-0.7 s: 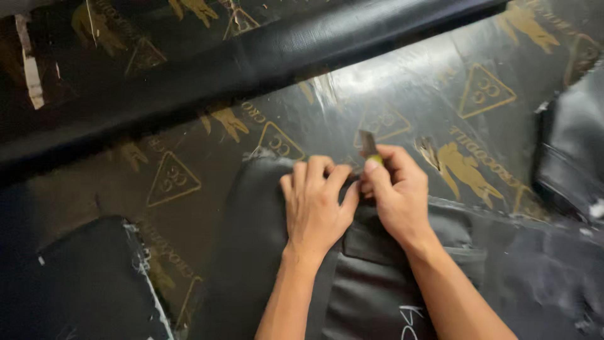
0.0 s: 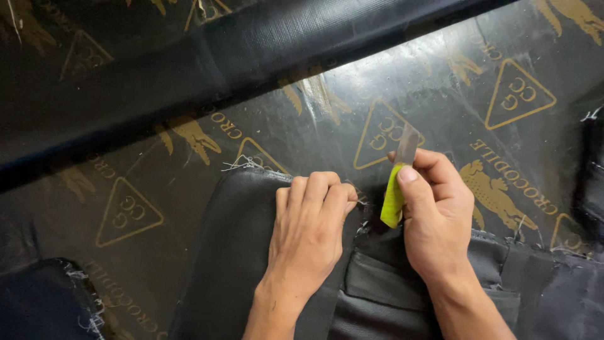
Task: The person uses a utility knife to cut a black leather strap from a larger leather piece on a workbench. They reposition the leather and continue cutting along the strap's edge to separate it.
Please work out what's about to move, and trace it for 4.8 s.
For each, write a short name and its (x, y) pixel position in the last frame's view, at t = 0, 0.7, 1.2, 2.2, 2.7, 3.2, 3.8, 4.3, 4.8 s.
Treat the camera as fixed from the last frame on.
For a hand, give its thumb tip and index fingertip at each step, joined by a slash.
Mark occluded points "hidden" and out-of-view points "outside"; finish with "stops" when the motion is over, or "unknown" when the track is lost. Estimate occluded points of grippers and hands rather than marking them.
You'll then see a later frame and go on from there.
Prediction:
utility knife with yellow-green handle: (399, 177) (412, 175) (407, 216) (383, 230) (386, 249) (378, 246) (377, 249) (374, 248) (372, 248)
left hand: (353, 202)/(354, 194) (359, 221)/(365, 205) (377, 207)/(344, 212) (358, 214)/(352, 214) (357, 212)/(352, 217) (355, 212)/(351, 217) stops
right hand: (408, 169)/(399, 155) (421, 173)/(416, 151) (415, 214)/(416, 203) (389, 231)/(391, 204) (391, 248)/(388, 214) (383, 255)/(381, 215) (382, 257)/(380, 214) (381, 257)/(378, 215) (377, 256)/(375, 215)

